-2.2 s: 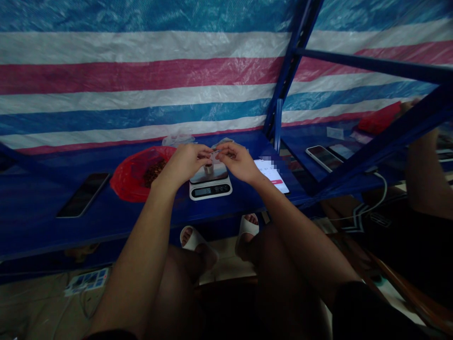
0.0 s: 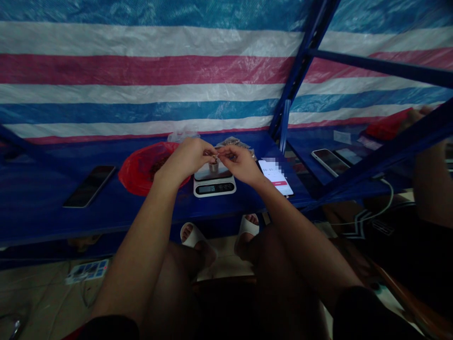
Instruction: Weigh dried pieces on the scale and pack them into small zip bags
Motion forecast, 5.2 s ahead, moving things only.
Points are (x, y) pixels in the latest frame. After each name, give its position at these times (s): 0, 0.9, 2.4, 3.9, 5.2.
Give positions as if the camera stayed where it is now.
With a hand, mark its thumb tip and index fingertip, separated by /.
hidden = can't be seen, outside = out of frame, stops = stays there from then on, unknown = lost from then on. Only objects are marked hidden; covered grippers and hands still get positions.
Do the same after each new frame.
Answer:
left hand: (214, 160)/(221, 158) (213, 157)/(220, 157) (214, 156)/(209, 152) (218, 161)/(217, 156) (175, 167)/(181, 165)

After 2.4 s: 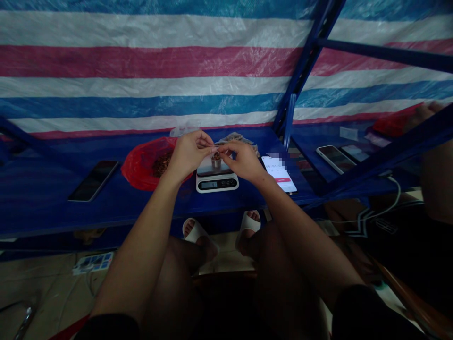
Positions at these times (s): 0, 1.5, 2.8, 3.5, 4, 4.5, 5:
left hand: (217, 151)/(212, 146) (220, 156)/(220, 151) (177, 162)/(184, 160) (179, 161)/(183, 161) (213, 148)/(218, 146) (214, 152)/(222, 151) (213, 154)/(221, 152)
right hand: (220, 154)/(215, 154) (222, 155)/(217, 156) (223, 153)/(218, 155) (218, 153)/(212, 151) (211, 151)/(209, 144) (215, 154)/(213, 153) (216, 155)/(212, 155)

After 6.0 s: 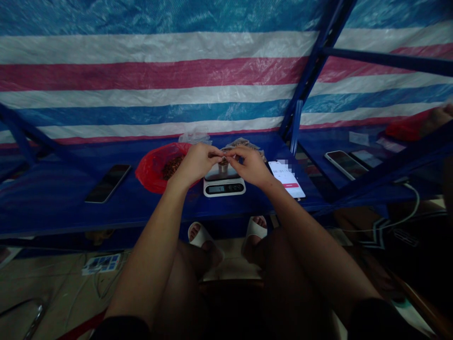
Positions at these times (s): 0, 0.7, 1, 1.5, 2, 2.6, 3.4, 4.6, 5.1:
left hand: (220, 158)/(227, 157) (221, 159)/(224, 155) (226, 152)/(224, 145) (227, 141)/(225, 137) (226, 151)/(226, 143) (223, 157)/(227, 154) (222, 156)/(225, 153) (187, 158)/(192, 155) (216, 150)/(237, 142)
right hand: (227, 157)/(222, 159) (230, 160)/(220, 160) (222, 157)/(221, 147) (221, 149)/(219, 143) (222, 152)/(222, 148) (225, 158)/(222, 156) (228, 156)/(224, 156) (240, 158)/(231, 154) (243, 159)/(234, 154)

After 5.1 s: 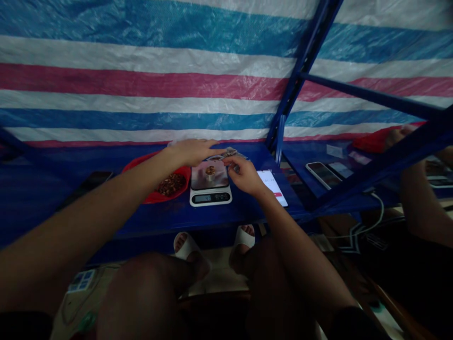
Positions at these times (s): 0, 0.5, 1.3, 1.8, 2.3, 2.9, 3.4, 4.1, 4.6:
small clear cup: (210, 173) (210, 173) (213, 172) (213, 169) (211, 168) (210, 168) (212, 167) (211, 165) (211, 163)
small clear zip bag: hidden (215, 153) (189, 144) (197, 172) stops
left hand: (204, 160)/(224, 152) (211, 159)/(219, 151) (192, 138)/(186, 133) (202, 177)/(203, 163) (208, 176)/(208, 163) (208, 174)/(208, 163) (206, 174)/(207, 164) (207, 172)/(207, 165) (208, 172)/(208, 168)
right hand: (230, 169)/(220, 164) (228, 169)/(221, 163) (209, 176)/(210, 168) (210, 175)/(207, 166) (211, 174)/(202, 163) (209, 173)/(200, 167) (209, 173)/(203, 168) (209, 170)/(201, 165) (204, 168)/(202, 166)

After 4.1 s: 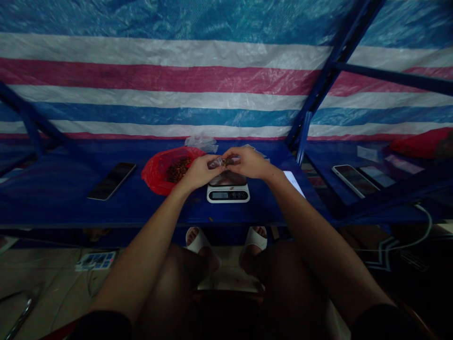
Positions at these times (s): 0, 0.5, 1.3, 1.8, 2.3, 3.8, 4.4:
small clear cup: (230, 161) (230, 160) (228, 153) (221, 144) (225, 150) hidden hidden
small clear zip bag: (217, 167) (216, 168) (215, 162) (215, 158) (211, 160) (203, 159) (204, 159)
left hand: (226, 169)/(226, 162) (227, 168)/(227, 165) (227, 166)/(225, 151) (228, 157)/(223, 143) (223, 161)/(222, 144) (210, 158)/(203, 143) (211, 160)/(204, 145)
right hand: (228, 167)/(220, 161) (223, 164)/(222, 162) (221, 157)/(217, 154) (216, 147)/(215, 137) (220, 160)/(222, 148) unknown

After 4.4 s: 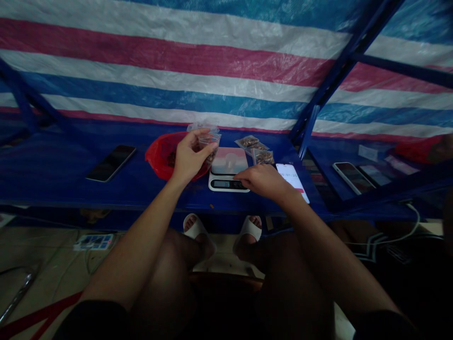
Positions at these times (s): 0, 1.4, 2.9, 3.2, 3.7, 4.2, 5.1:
small clear zip bag: (208, 145) (209, 146) (229, 150) (233, 151) (232, 152) (230, 151) (228, 151)
left hand: (215, 146)/(209, 131) (220, 155)/(212, 134) (239, 157)/(234, 147) (231, 140)/(228, 139) (229, 136)/(225, 141) stops
right hand: (243, 179)/(236, 181) (221, 194)/(215, 197) (236, 140)/(235, 137) (237, 137)/(237, 142) (241, 136)/(242, 145) (239, 141)/(238, 145) (238, 144)/(238, 148)

